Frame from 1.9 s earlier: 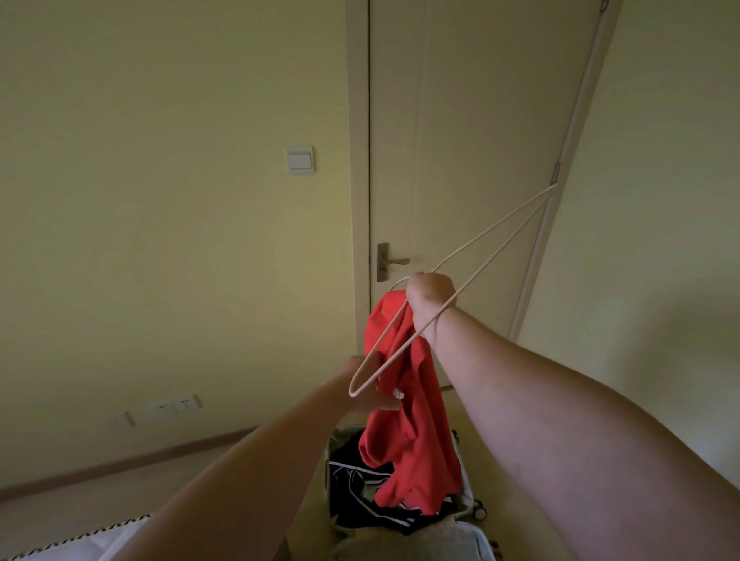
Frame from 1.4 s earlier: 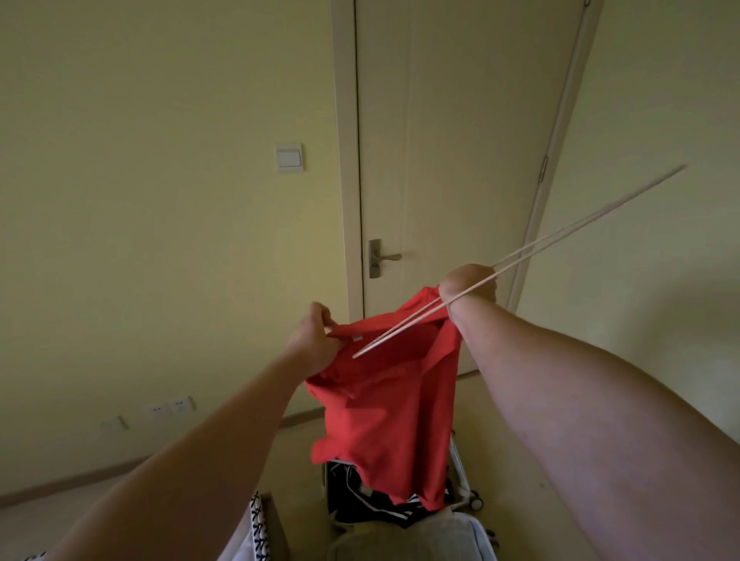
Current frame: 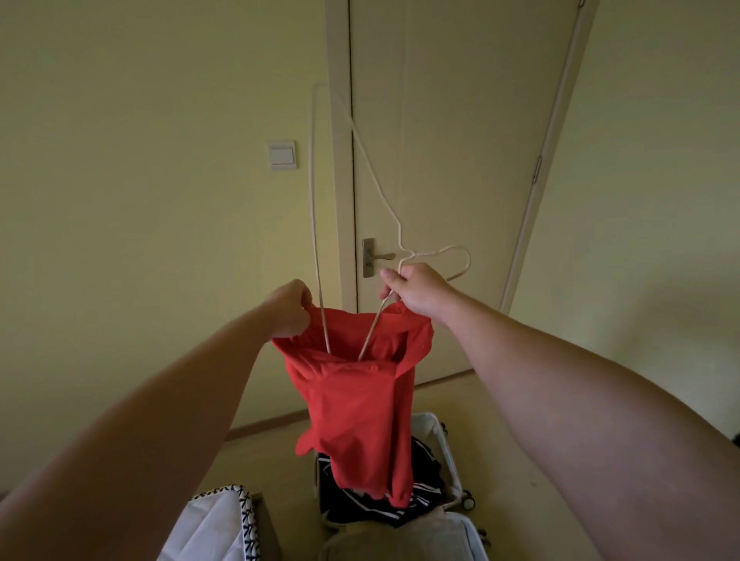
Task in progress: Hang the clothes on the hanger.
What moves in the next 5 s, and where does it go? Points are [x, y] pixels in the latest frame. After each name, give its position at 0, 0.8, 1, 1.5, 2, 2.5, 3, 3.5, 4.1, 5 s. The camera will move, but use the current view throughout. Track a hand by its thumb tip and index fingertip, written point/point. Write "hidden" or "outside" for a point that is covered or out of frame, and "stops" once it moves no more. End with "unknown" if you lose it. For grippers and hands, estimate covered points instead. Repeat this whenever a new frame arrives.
red polo shirt: [361, 399] [375, 398] [363, 385] [361, 382] [344, 386] [355, 390] [352, 389] [343, 380] [366, 414] [338, 392]
white wire hanger: [361, 237] [375, 299] [371, 298] [362, 282] [357, 298] [361, 298] [357, 295] [370, 299] [382, 293] [346, 290]
left hand: [293, 320]/[311, 310] [299, 312]/[315, 303] [297, 291]/[315, 282] [317, 291]/[337, 252] [333, 231]/[346, 247] [326, 265]/[331, 264] [263, 216]/[318, 256] [265, 265]/[278, 247] [329, 315]/[328, 280] [302, 277]/[299, 287]
right hand: [384, 268]/[382, 296] [426, 286]/[431, 295] [424, 294]/[424, 302] [422, 295]/[410, 289] [405, 313]/[399, 308] [408, 315]/[394, 314] [397, 318]/[392, 322] [392, 283]/[404, 313] [348, 288]/[377, 312] [423, 298]/[428, 301]

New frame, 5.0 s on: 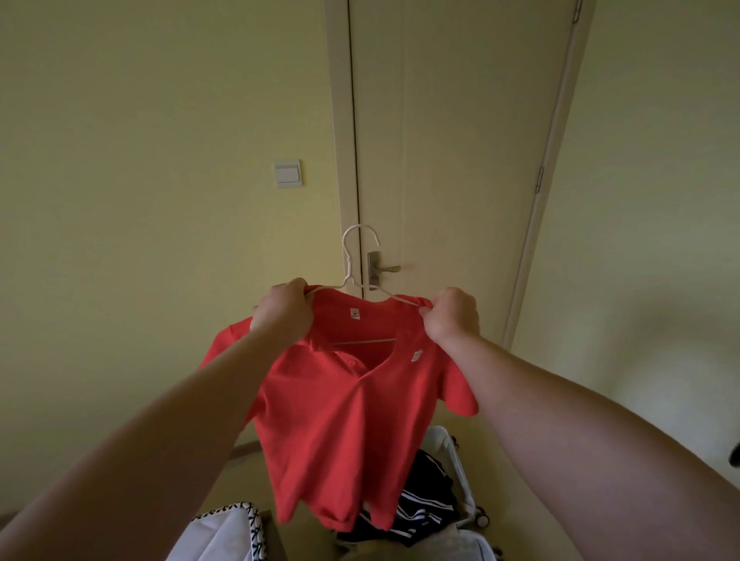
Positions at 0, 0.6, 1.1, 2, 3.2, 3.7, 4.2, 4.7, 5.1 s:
red polo shirt: [345, 405] [352, 410] [327, 413] [319, 425] [362, 431] [368, 433] [359, 439] [335, 443] [354, 479]
white wire hanger: [350, 303] [342, 302] [348, 309] [332, 330] [333, 327] [361, 314] [346, 327] [337, 346] [347, 353]
left hand: [307, 291]/[305, 301] [289, 307]/[309, 297] [295, 308]/[319, 296] [283, 328]/[307, 316] [298, 317]/[300, 328] [273, 326]/[298, 314] [318, 348]/[307, 339] [327, 360]/[300, 355] [271, 333]/[272, 375]
right hand: [426, 310]/[432, 313] [398, 314]/[411, 298] [382, 323]/[413, 305] [410, 326]/[396, 327] [361, 315]/[379, 317] [393, 288]/[392, 280] [375, 295]/[386, 313] [378, 319]/[381, 326] [399, 332]/[394, 318]

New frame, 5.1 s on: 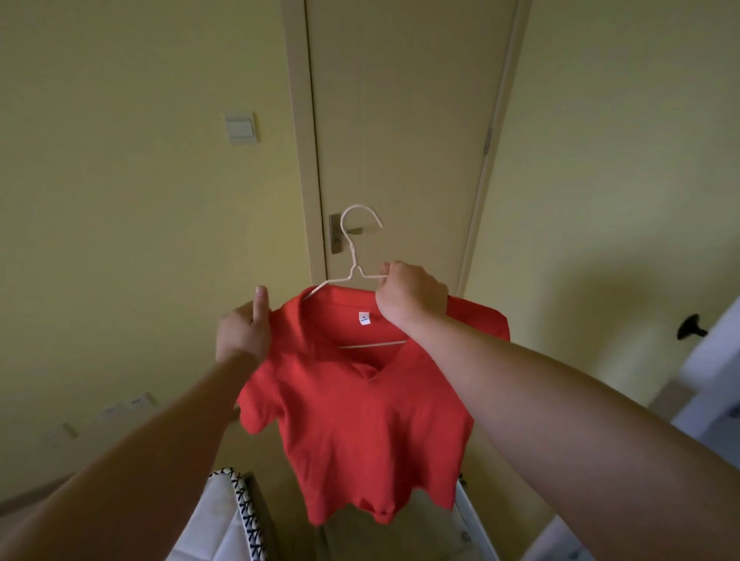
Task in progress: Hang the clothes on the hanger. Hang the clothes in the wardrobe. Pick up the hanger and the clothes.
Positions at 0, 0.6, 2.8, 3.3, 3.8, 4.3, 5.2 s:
red polo shirt: [370, 405] [432, 489] outside outside outside hidden hidden
white wire hanger: [358, 291] [413, 335] outside outside outside hidden hidden
left hand: [263, 286]/[265, 329] [334, 275]/[322, 282] outside outside outside outside outside
right hand: [392, 276]/[384, 265] [419, 283]/[411, 299] outside outside outside outside outside

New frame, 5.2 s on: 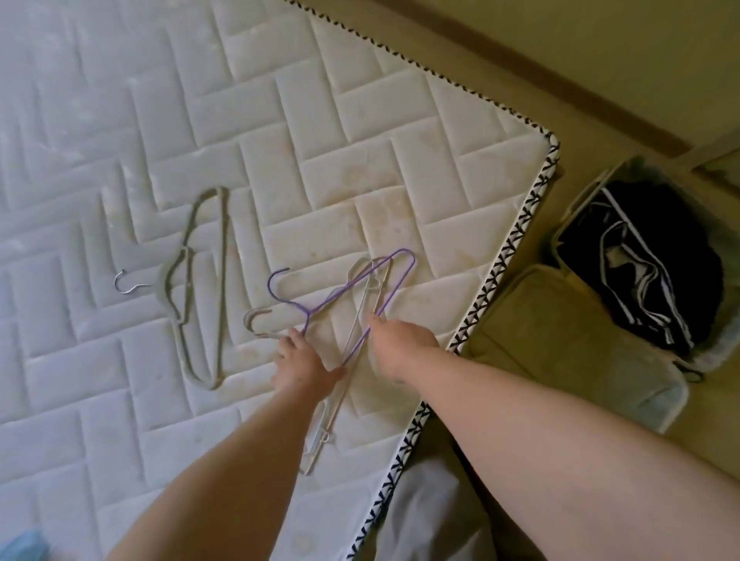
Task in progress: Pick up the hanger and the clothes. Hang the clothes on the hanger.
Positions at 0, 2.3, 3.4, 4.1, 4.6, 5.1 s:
purple hanger: [341, 315] [560, 162] outside hidden hidden hidden
white and navy zip jacket: [630, 289] [638, 293] outside hidden hidden hidden
left hand: [344, 367]/[286, 329] [537, 173]/[528, 162] outside unknown
right hand: [391, 346]/[375, 313] [611, 301]/[615, 302] outside unknown

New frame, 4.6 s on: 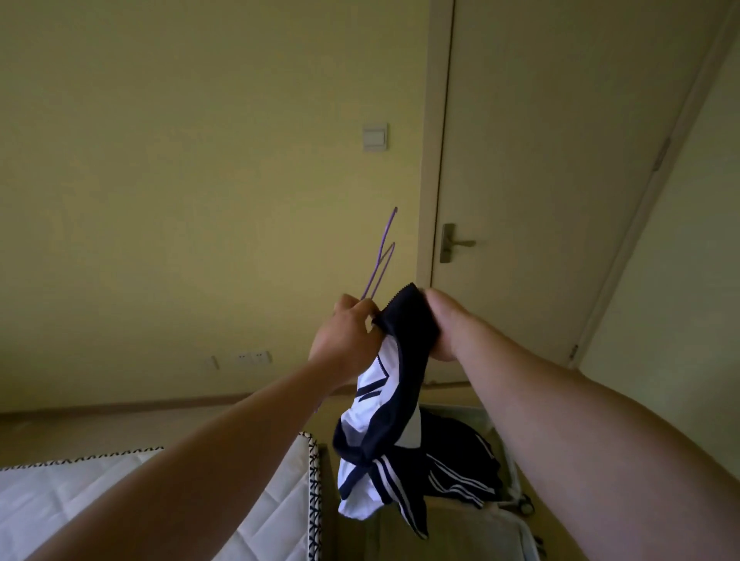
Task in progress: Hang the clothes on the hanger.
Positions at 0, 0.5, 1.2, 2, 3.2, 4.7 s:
purple hanger: [375, 278] [426, 267] [440, 307] [470, 267] [412, 286] [406, 286]
white and navy zip jacket: [384, 405] [416, 410] [386, 420] [362, 407] [385, 351] [378, 362]
left hand: [381, 322]/[377, 315] [396, 310]/[403, 303] [383, 309]/[400, 301] [386, 303]/[364, 310] [331, 204]/[330, 219] [353, 274]/[354, 271]
right hand: [400, 303]/[389, 316] [428, 300]/[416, 317] [462, 300]/[460, 314] [493, 270]/[474, 289] [450, 310]/[448, 312] [448, 305]/[471, 286]

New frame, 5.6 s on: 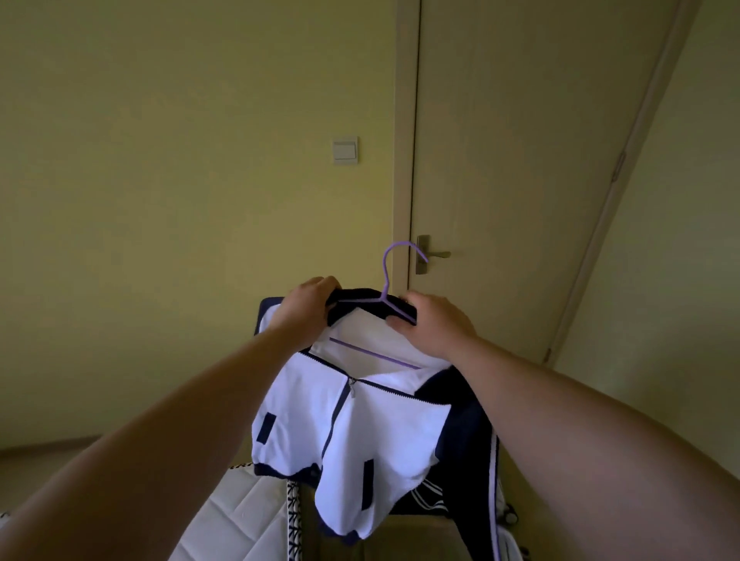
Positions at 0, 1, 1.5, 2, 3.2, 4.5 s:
purple hanger: [379, 318] [381, 341] [386, 324] [416, 310] [413, 313] [371, 337]
white and navy zip jacket: [364, 411] [380, 431] [403, 431] [406, 395] [410, 403] [357, 424]
left hand: [329, 299]/[335, 293] [303, 314]/[307, 312] [344, 303]/[331, 328] [310, 329]/[317, 295] [349, 323]/[363, 305] [351, 311]/[362, 303]
right hand: [389, 314]/[400, 310] [378, 330]/[400, 334] [380, 310]/[404, 312] [419, 294]/[446, 307] [411, 292]/[431, 303] [417, 358]/[405, 346]

